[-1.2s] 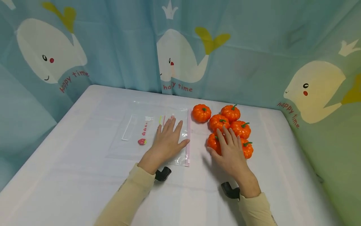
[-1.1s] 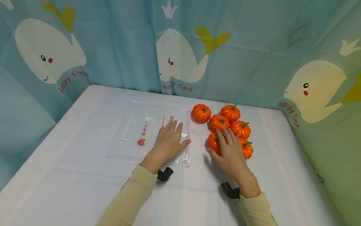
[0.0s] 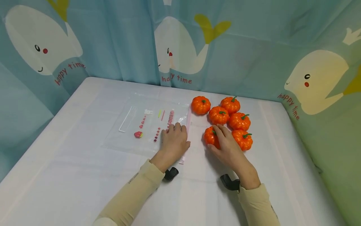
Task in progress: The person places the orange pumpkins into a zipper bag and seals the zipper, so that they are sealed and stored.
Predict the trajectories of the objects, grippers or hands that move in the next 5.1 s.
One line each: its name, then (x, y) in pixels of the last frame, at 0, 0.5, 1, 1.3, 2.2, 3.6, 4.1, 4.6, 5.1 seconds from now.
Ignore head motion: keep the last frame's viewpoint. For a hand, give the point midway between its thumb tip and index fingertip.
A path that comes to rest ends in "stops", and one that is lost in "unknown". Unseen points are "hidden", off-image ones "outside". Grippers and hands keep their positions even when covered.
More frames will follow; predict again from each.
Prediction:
small orange pumpkin: (213, 136) (213, 136) (208, 137) (202, 135) (198, 133) (188, 130) (188, 130) (188, 131) (185, 130)
left hand: (185, 138) (180, 137) (177, 134) (178, 136) (180, 136) (182, 128) (184, 129) (185, 125) (184, 125)
right hand: (211, 137) (211, 137) (207, 138) (201, 136) (199, 135) (186, 132) (191, 133) (195, 138) (190, 138)

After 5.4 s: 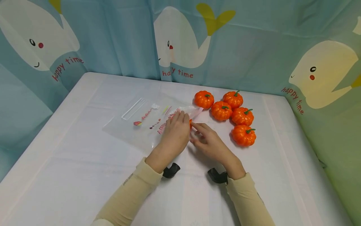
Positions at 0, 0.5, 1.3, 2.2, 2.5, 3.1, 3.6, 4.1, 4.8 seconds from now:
small orange pumpkin: (187, 125) (187, 127) hidden hidden hidden hidden (180, 131) (180, 131) hidden
small orange pumpkin: (244, 136) (244, 136) (244, 136) (244, 136) (244, 136) (242, 135) (240, 134) (227, 130) (195, 136)
left hand: (188, 121) (191, 123) (193, 125) (187, 120) (187, 120) (186, 118) (184, 115) (187, 112) (189, 123)
right hand: (190, 132) (193, 134) (194, 136) (229, 122) (241, 120) (245, 131) (243, 133) (228, 130) (194, 137)

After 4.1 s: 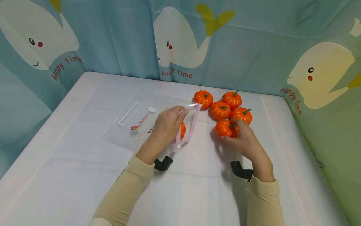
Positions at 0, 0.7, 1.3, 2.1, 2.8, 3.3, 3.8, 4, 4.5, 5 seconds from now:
small orange pumpkin: (179, 130) hidden hidden hidden hidden hidden (158, 124) (158, 128) stops
small orange pumpkin: (226, 130) (194, 136) (194, 135) (192, 130) (191, 130) (187, 131) (185, 126) (181, 119) (179, 118) (178, 116)
left hand: (186, 111) (188, 123) (178, 128) (179, 121) (178, 127) (179, 120) (179, 122) (180, 125) (184, 124) (181, 121)
right hand: (227, 130) (193, 136) (193, 136) (193, 131) (192, 132) (193, 135) (188, 140) (187, 137) (187, 134) (205, 125)

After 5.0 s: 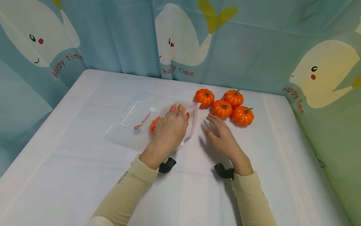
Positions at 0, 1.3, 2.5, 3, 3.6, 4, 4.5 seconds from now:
small orange pumpkin: (243, 116) (241, 115) (242, 118) (242, 114) (236, 110) (218, 111) (200, 119)
right hand: (206, 123) (246, 117) (242, 117) (244, 115) (237, 111) (220, 113) (202, 121)

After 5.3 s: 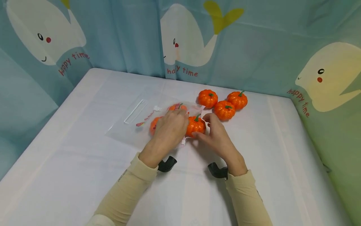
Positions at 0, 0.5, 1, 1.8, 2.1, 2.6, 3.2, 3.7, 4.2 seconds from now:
small orange pumpkin: (159, 126) (158, 127) (155, 129) (147, 133) (146, 132) (140, 131) stops
small orange pumpkin: (178, 112) (177, 113) (175, 110) (173, 108) (169, 107) stops
small orange pumpkin: (195, 127) (190, 132) (186, 130) (172, 125) (167, 124) (162, 122) stops
right hand: (199, 128) (198, 137) (191, 138) (192, 135) (191, 137) (194, 133) (221, 112) (224, 110) (221, 113)

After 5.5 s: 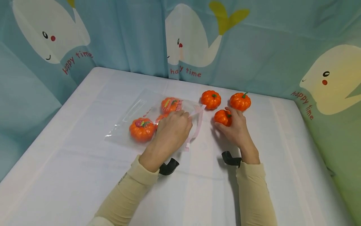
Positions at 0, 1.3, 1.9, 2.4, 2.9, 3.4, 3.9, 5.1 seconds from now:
small orange pumpkin: (142, 130) (142, 130) (142, 130) (142, 130) (142, 130) (135, 129) stops
small orange pumpkin: (171, 106) (171, 106) (171, 106) (171, 106) (171, 106) (165, 103) stops
small orange pumpkin: (164, 121) (164, 121) (164, 121) (164, 121) (164, 121) (159, 120) stops
small orange pumpkin: (223, 119) (212, 125) (201, 127) (193, 128) (191, 125) (181, 114) (179, 114) (178, 111)
right hand: (221, 116) (214, 124) (202, 126) (198, 127) (198, 132) (193, 129) (196, 129) (214, 103)

